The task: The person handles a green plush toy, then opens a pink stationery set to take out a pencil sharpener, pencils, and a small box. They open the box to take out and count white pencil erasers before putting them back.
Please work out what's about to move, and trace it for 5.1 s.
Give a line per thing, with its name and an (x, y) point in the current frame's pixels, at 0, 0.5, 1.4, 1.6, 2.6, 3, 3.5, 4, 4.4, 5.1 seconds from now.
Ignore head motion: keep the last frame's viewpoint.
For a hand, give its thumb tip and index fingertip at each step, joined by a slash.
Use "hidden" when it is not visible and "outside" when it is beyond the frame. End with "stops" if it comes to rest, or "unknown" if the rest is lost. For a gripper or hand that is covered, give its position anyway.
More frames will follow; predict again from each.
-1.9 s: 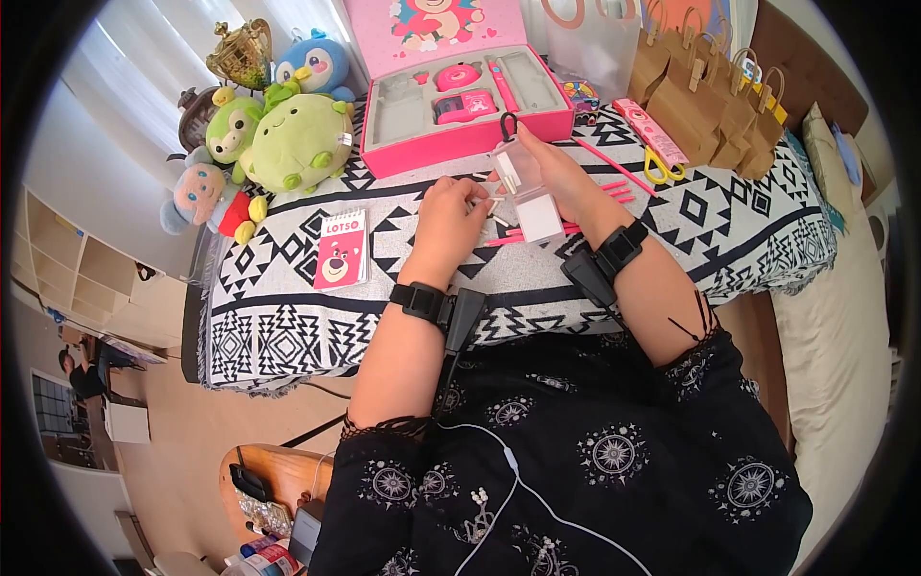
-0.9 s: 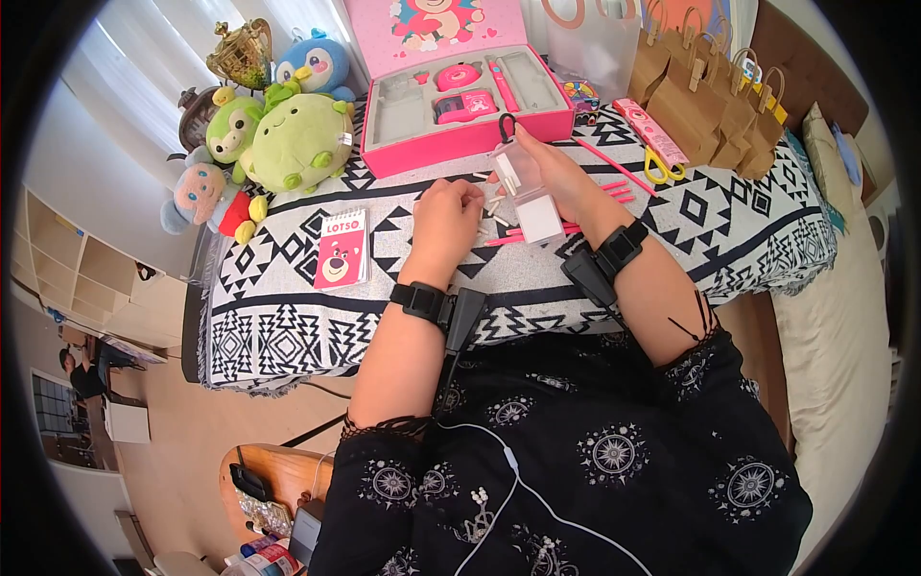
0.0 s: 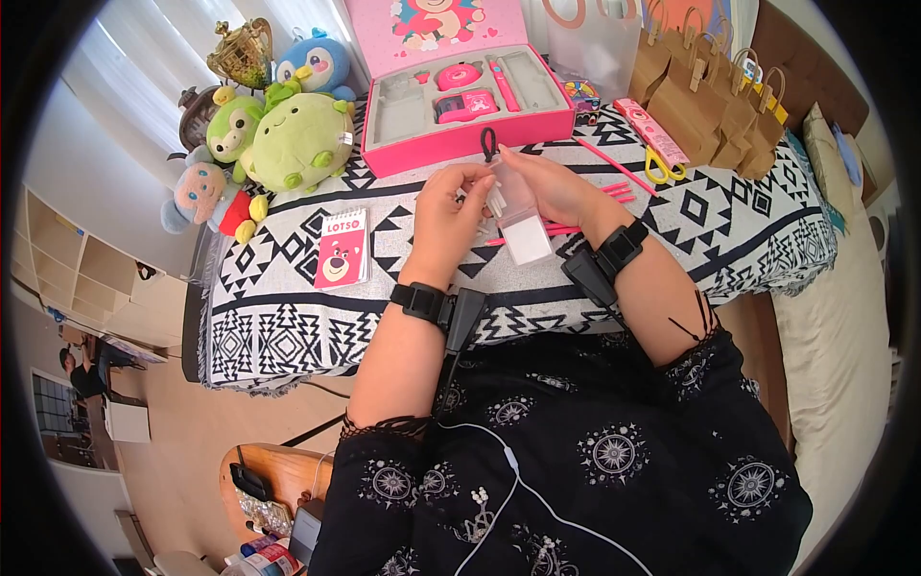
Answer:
small clear plastic box with hinged lid: (515, 209) (515, 209) (528, 186) (528, 186) (528, 187) (528, 187) (525, 190) (517, 216) (517, 216) (521, 198)
small white eraser refill: hidden hidden hidden hidden hidden (498, 206) (481, 173) (493, 175) (489, 180) hidden
left hand: (488, 181)/(483, 176) (497, 190)/(492, 181) (495, 209)/(487, 197) (494, 209)/(486, 198) (493, 209)/(497, 200) (491, 205)/(492, 197) (473, 176)/(472, 168) (494, 186)/(490, 178) (493, 186)/(482, 179) (478, 178)/(470, 173)
right hand: (504, 144)/(481, 169) (502, 145)/(478, 170) (521, 119)/(496, 152) (521, 120)/(496, 153) (519, 121)/(497, 153) (519, 122)/(495, 155) (519, 123)/(495, 155) (500, 150)/(481, 178) (499, 151)/(479, 176) (510, 133)/(488, 160)

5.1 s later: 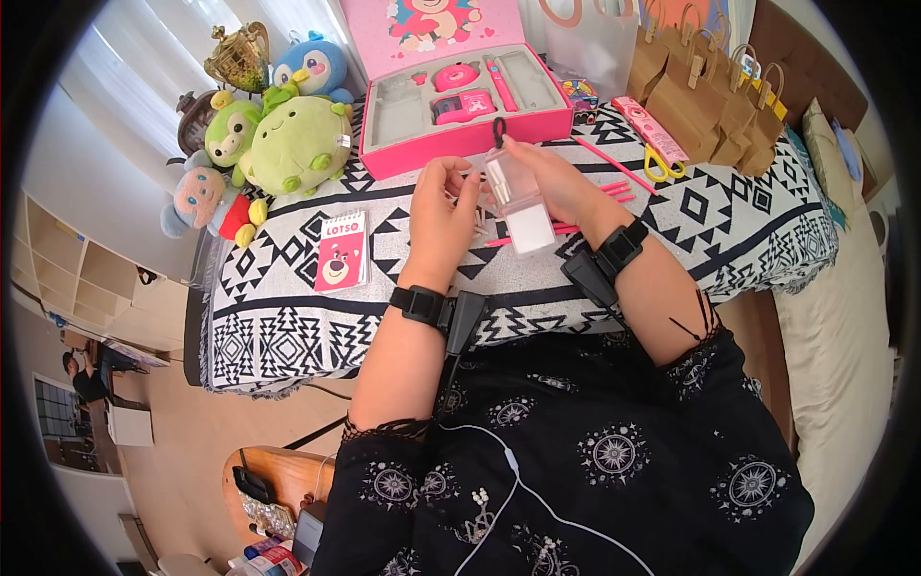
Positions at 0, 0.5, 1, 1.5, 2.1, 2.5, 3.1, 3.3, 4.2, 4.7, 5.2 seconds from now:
small clear plastic box with hinged lid: (520, 199) (527, 185) (528, 186) (527, 187) (528, 183) (527, 186) (516, 211) (517, 210) (531, 178) (516, 203) (521, 192)
small white eraser refill: hidden hidden hidden hidden (477, 181) (480, 168) (505, 201) hidden hidden hidden hidden
small white eraser refill: hidden hidden hidden hidden hidden hidden hidden hidden (490, 201) (492, 181) hidden
left hand: (477, 179)/(468, 174) (494, 210)/(477, 174) (498, 211)/(493, 187) (501, 216)/(500, 187) (478, 188)/(478, 172) (473, 174)/(474, 169) (503, 199)/(500, 191) (497, 193)/(491, 183) (492, 210)/(483, 194) (488, 187)/(483, 178) (483, 184)/(476, 168)
right hand: (508, 133)/(487, 161) (530, 115)/(496, 147) (527, 117)/(497, 151) (525, 120)/(497, 149) (532, 115)/(500, 144) (525, 118)/(496, 149) (502, 144)/(480, 169) (504, 142)/(481, 166) (539, 113)/(504, 139) (509, 136)/(485, 159) (518, 126)/(489, 153)

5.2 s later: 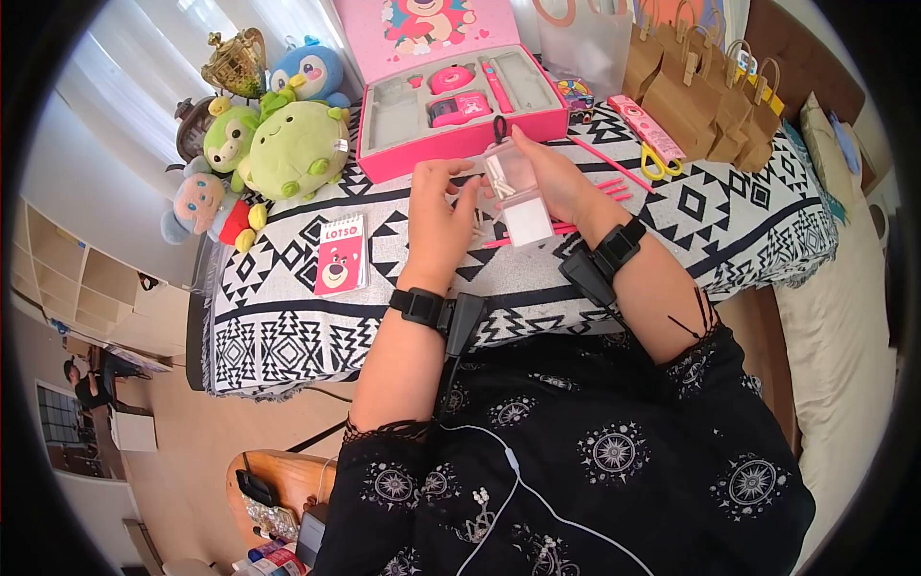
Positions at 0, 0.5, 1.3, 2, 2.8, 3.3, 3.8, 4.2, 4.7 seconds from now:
small white eraser refill: hidden (489, 204) (484, 178) (490, 182) hidden hidden hidden hidden hidden
left hand: (479, 186)/(473, 170) (489, 211)/(477, 202) (478, 182)/(468, 183) (493, 192)/(481, 177) (494, 197)/(470, 152) (528, 231)/(524, 158) (531, 240)/(531, 169) (532, 257)/(530, 196) (536, 245)/(565, 209)
right hand: (514, 127)/(485, 154) (528, 116)/(494, 146) (521, 120)/(491, 151) (508, 135)/(483, 159) (493, 151)/(506, 154) (477, 273)/(487, 257) (473, 273)/(477, 253) (479, 273)/(485, 263) (480, 286)/(483, 278)

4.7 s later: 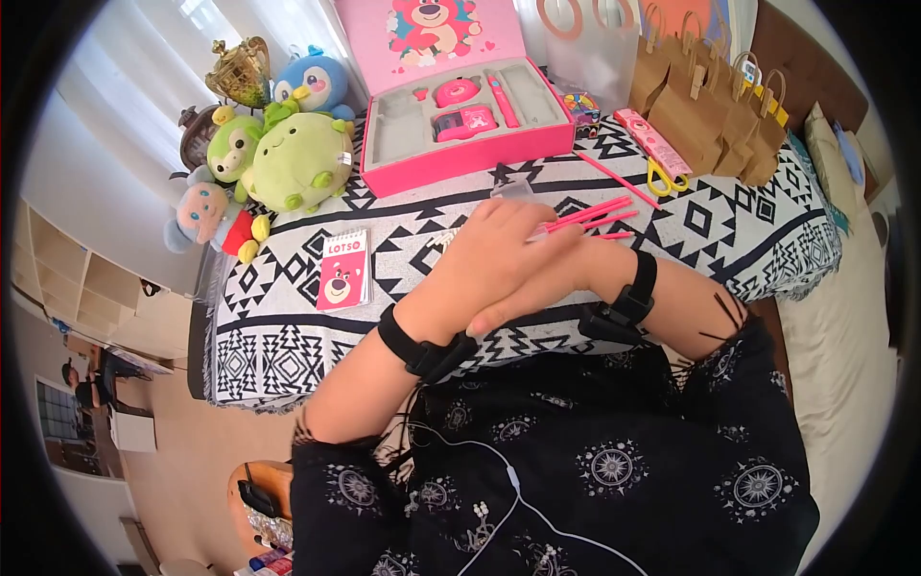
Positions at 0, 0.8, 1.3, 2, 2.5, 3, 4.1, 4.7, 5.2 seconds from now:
left hand: (541, 266)/(571, 230) (540, 373)/(604, 326) (546, 362)/(597, 316) (550, 333)/(582, 287) (545, 331)/(579, 284) (545, 299)/(569, 250) (531, 324)/(567, 263) (525, 296)/(546, 259) (523, 296)/(530, 276)
right hand: (484, 307)/(487, 297) (481, 280)/(487, 284) (474, 296)/(481, 303) (473, 307)/(481, 316) (471, 313)/(479, 323) (473, 315)/(481, 328) (483, 340)/(483, 342) (487, 342)/(480, 337) (492, 343)/(496, 350)

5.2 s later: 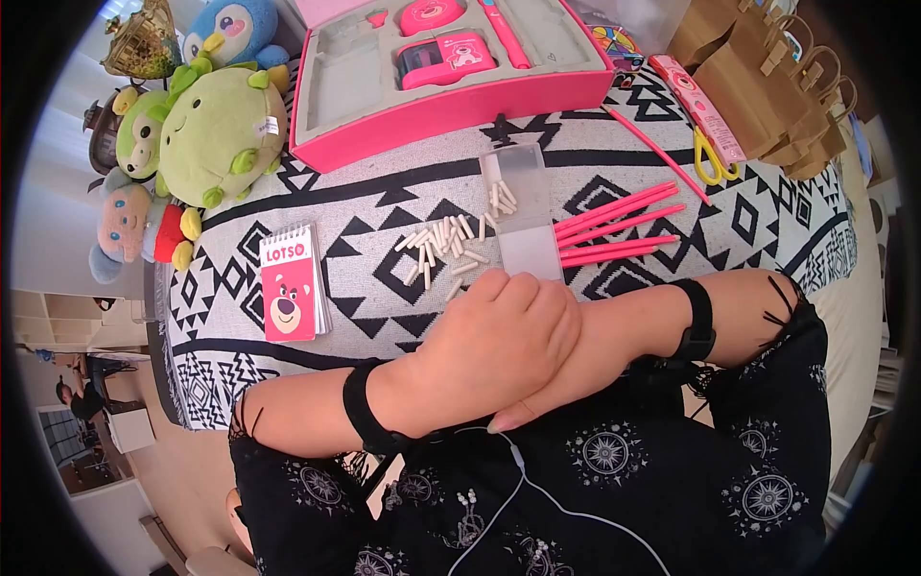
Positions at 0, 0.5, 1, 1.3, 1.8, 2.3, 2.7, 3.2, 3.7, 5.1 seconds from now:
left hand: (539, 338)/(550, 312) (542, 346)/(554, 318) (540, 348)/(552, 324) (532, 339)/(535, 326) (534, 337)/(531, 326) (537, 345)/(538, 322) (533, 334)/(535, 317) (532, 335)/(535, 318) (529, 338)/(534, 325) (537, 363)/(540, 311)
right hand: (503, 429)/(501, 406) (510, 438)/(496, 408) (500, 437)/(487, 398) (496, 438)/(475, 399) (498, 435)/(482, 401) (488, 422)/(492, 400) (498, 414)/(496, 397) (493, 421)/(510, 403) (501, 411)/(492, 396) (510, 387)/(524, 403)

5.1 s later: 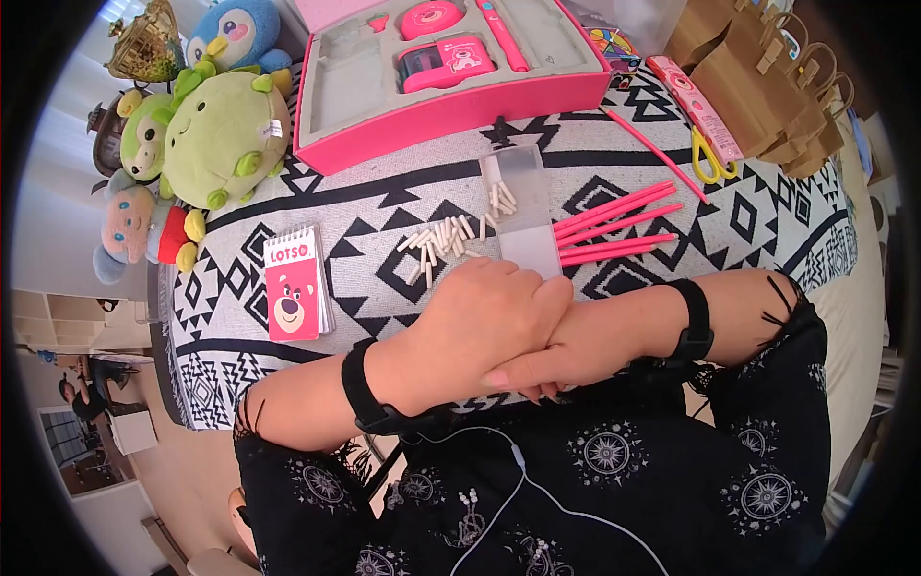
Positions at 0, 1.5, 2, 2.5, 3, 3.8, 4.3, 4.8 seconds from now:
left hand: (537, 361)/(539, 309) (544, 360)/(536, 309) (546, 355)/(534, 312) (543, 357)/(533, 311) (532, 330)/(537, 301) (584, 260)/(593, 170) (525, 219)/(504, 191) (509, 204)/(494, 187)
right hand: (510, 384)/(525, 400) (517, 388)/(537, 404) (516, 373)/(539, 401) (494, 386)/(529, 403) (494, 395)/(533, 397) (500, 235)/(486, 219) (538, 208)/(545, 203) (535, 200)/(542, 201)

